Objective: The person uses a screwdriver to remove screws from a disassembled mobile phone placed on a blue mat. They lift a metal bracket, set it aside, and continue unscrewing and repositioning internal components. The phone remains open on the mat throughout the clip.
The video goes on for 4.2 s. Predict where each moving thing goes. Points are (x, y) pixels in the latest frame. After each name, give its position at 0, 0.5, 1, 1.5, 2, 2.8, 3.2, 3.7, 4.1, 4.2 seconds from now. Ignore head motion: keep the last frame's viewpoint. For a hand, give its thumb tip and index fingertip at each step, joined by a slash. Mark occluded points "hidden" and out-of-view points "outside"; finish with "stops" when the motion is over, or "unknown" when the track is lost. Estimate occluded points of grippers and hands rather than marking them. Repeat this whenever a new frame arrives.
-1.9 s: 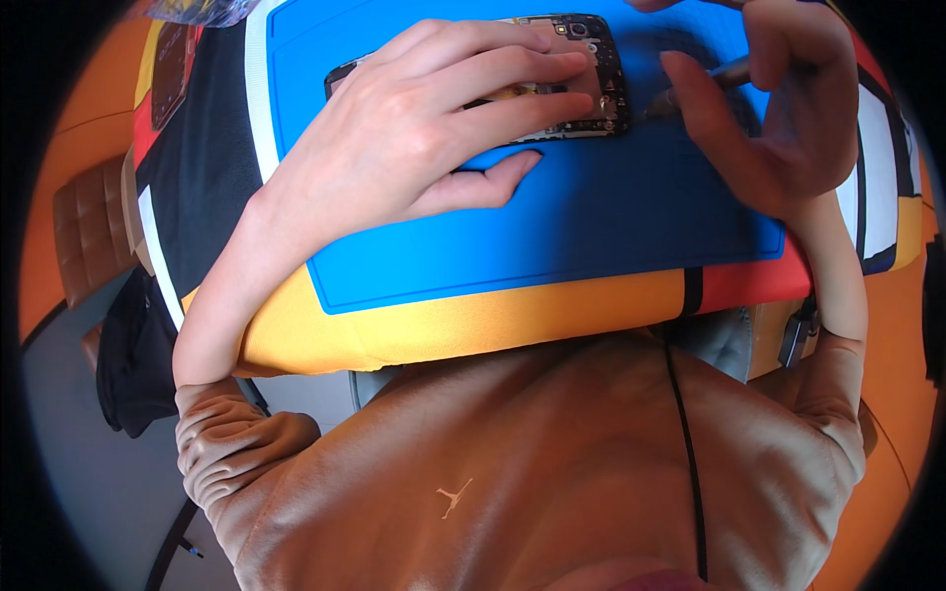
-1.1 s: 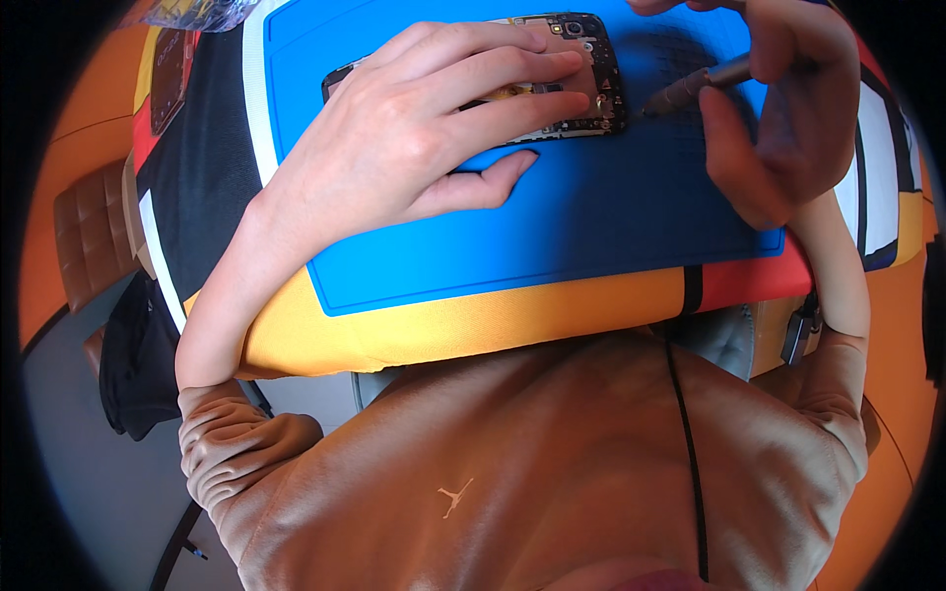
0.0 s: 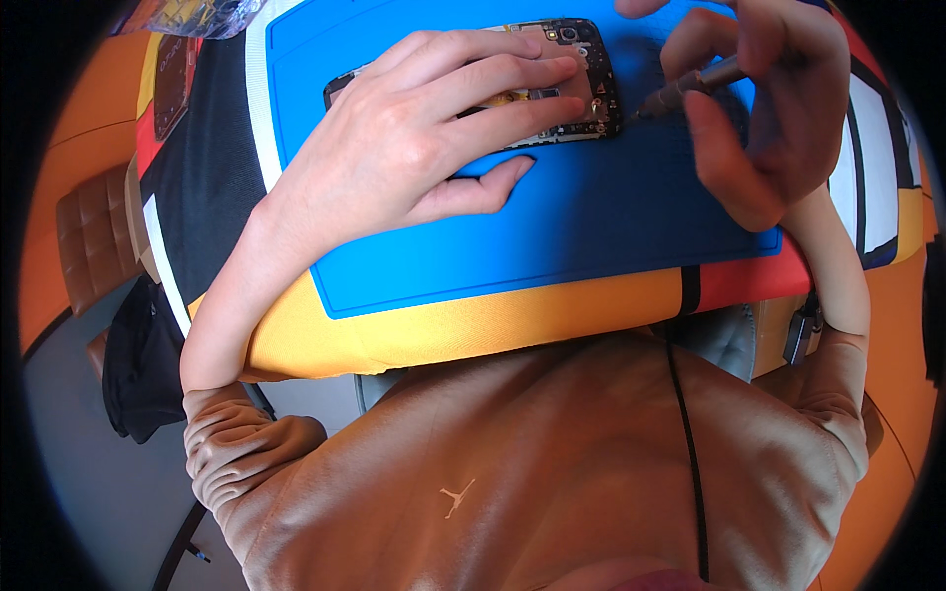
silver precision screwdriver: (712, 75) (716, 73) (732, 54) (639, 5) outside outside outside outside stops
left hand: (502, 152)/(568, 107) (500, 151)/(569, 108) (505, 155)/(566, 110) (554, 131)/(559, 105) (546, 111)/(548, 95) (570, 122)/(561, 94) outside outside (536, 127)/(520, 24) (540, 125)/(523, 25)
right hand: (667, 95)/(740, 59) (690, 111)/(749, 53) (728, 60)/(777, 28) outside outside outside outside outside outside outside

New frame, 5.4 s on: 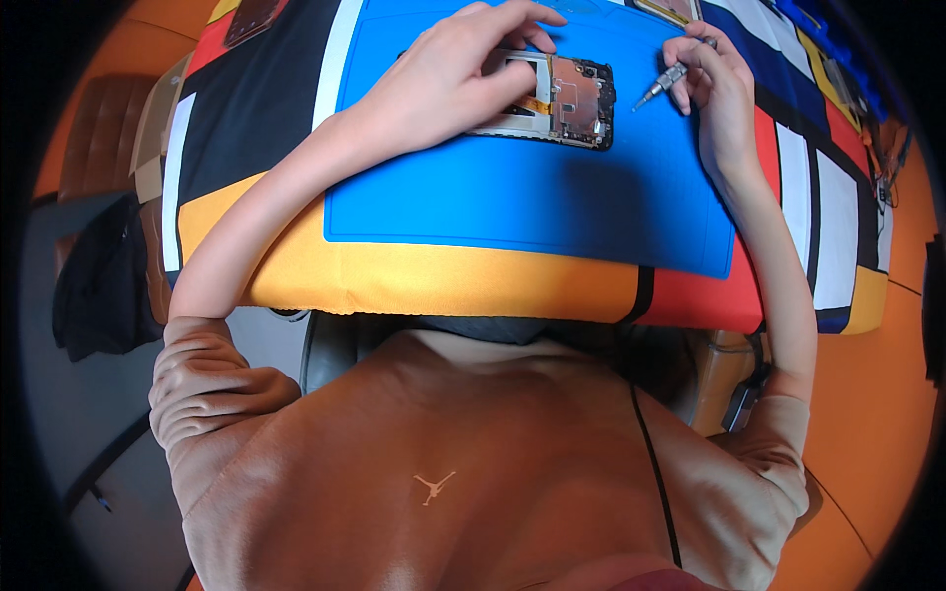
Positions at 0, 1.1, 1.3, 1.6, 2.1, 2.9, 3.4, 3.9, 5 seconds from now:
silver precision screwdriver: (673, 74) (673, 77) (674, 79) (668, 82) (663, 88) (703, 83) (710, 58) (651, 75) (666, 113)
opened mobile phone: (529, 100) (510, 120) (514, 129) (538, 130) (539, 130) (547, 131) stops
thin metal bracket plate: (578, 102) (564, 70) (557, 69) (548, 60) (548, 60) (558, 60) (558, 60) (558, 58) (576, 99)
left hand: (525, 77)/(548, 34) (487, 57)/(468, 66) (494, 78)/(465, 89) (496, 97)/(468, 108) (483, 81)/(474, 68) (522, 65)/(528, 28) (523, 77)/(533, 36) (521, 83)/(537, 25) (557, 52)/(584, 97)
right hand: (690, 48)/(682, 26) (619, 107)/(612, 36) (617, 100)/(612, 47) (613, 83)/(613, 58) (617, 83)/(608, 68) (725, 32)/(697, 7) (682, 54)/(686, 15) (609, 72)/(604, 36) (609, 124)/(594, 109)

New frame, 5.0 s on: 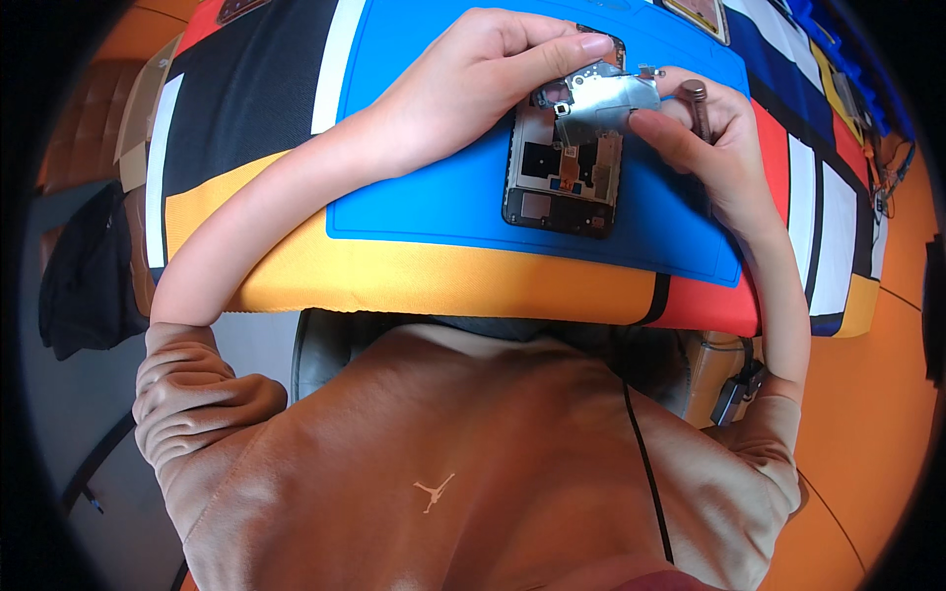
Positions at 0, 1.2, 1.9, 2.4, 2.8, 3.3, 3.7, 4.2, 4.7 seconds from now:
silver precision screwdriver: (699, 121) (708, 103) (695, 97) (700, 104) (727, 79) (721, 86) (692, 36) stops
thin metal bracket plate: (606, 96) (616, 90) (613, 129) (624, 140) (569, 39) (554, 38) (558, 40) (573, 41) (579, 51)
left hand: (590, 45)/(611, 94) (583, 49)/(590, 94) (604, 86)/(594, 102) (613, 91)/(599, 110) outside/(541, 29) (547, 18)/(508, 26) (557, 72)/(535, 7) (567, 70)/(537, 11) (576, 77)/(571, 26)
right hand: (641, 127)/(624, 108) (659, 103)/(635, 91) (670, 95)/(640, 119) (674, 90)/(666, 152) (690, 51)/(657, 49) (761, 40)/(695, 48) (705, 35)/(670, 24) (696, 37)/(666, 29) (697, 33)/(665, 23)

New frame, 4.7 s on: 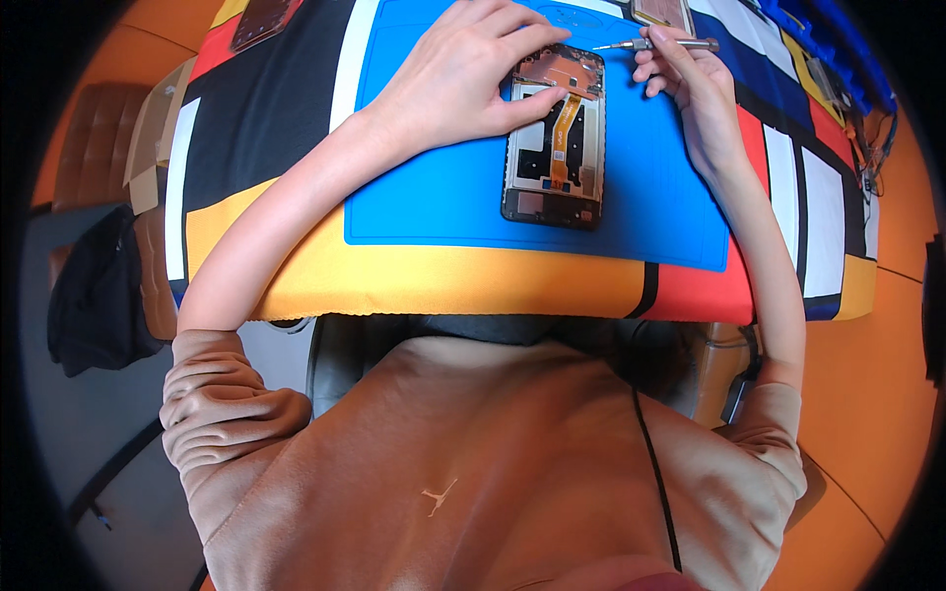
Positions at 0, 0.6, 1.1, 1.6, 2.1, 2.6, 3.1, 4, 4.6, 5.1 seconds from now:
silver precision screwdriver: (656, 44) (658, 45) (637, 33) (611, 38) (591, 29) (629, 16) (626, 16) (623, 45) stops
thin metal bracket plate: (556, 69) (575, 71) (582, 74) (576, 73) (580, 73) (576, 71) (568, 72) stops
left hand: (555, 94)/(548, 47) (574, 82)/(554, 55) (563, 84)/(561, 57) (552, 87)/(562, 54) (543, 88)/(553, 57) (543, 89)/(551, 56) (544, 93)/(550, 55) (540, 86)/(535, 67) stops
right hand: (664, 39)/(636, 34) (660, 32)/(636, 33) (643, 24)/(617, 25) (615, 21)/(610, 46) (594, 19)/(592, 28) (640, 2)/(608, 17) (631, 6)/(598, 20) (636, 36)/(599, 42) (623, 38)/(594, 46) (628, 42)/(588, 44)

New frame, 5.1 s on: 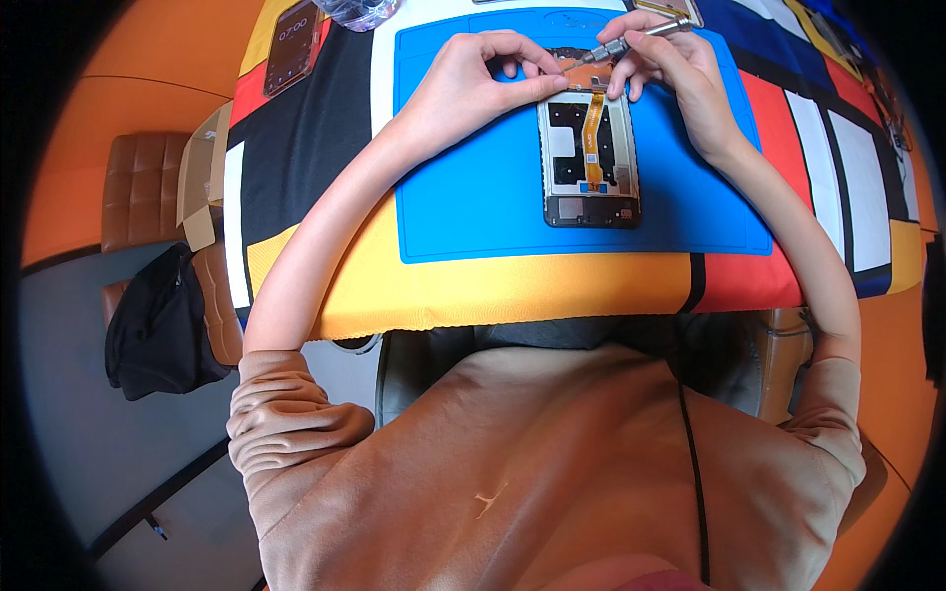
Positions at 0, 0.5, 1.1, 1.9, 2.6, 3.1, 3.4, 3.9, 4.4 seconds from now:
silver precision screwdriver: (627, 43) (628, 43) (638, 35) (667, 26) stops
left hand: (562, 93)/(554, 78) (558, 91)/(552, 81) (555, 76)/(554, 51) (526, 66)/(537, 39) (550, 99)/(571, 68) (557, 120)/(587, 70) (551, 123)/(585, 71) stops
right hand: (635, 34)/(600, 43) (632, 37)/(599, 46) (637, 27)/(608, 26) (666, 10)/(649, 26) (672, 11)/(658, 36) stops

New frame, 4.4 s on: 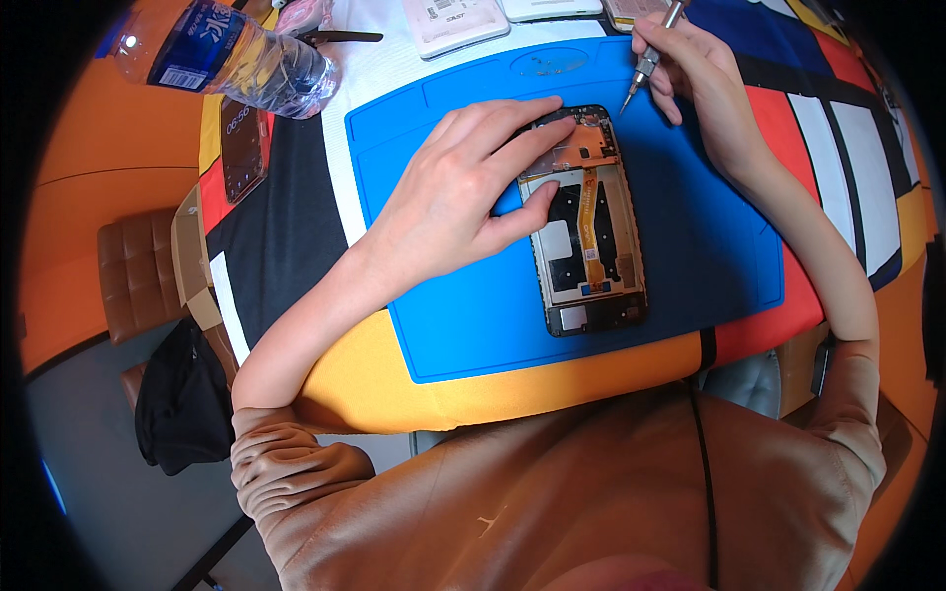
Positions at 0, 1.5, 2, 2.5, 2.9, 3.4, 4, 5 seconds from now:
silver precision screwdriver: (652, 53) (646, 65) (645, 66) (636, 54) (650, 65) (645, 69) (645, 72) (641, 64)
left hand: (534, 189)/(565, 125) (554, 202)/(591, 138) stops
right hand: (652, 25)/(636, 57) (640, 36)/(632, 70) (640, 42)/(633, 75) (623, 79)/(608, 74) (644, 47)/(633, 62) (634, 58)/(621, 69) (633, 70)/(622, 74) (641, 43)/(629, 62)

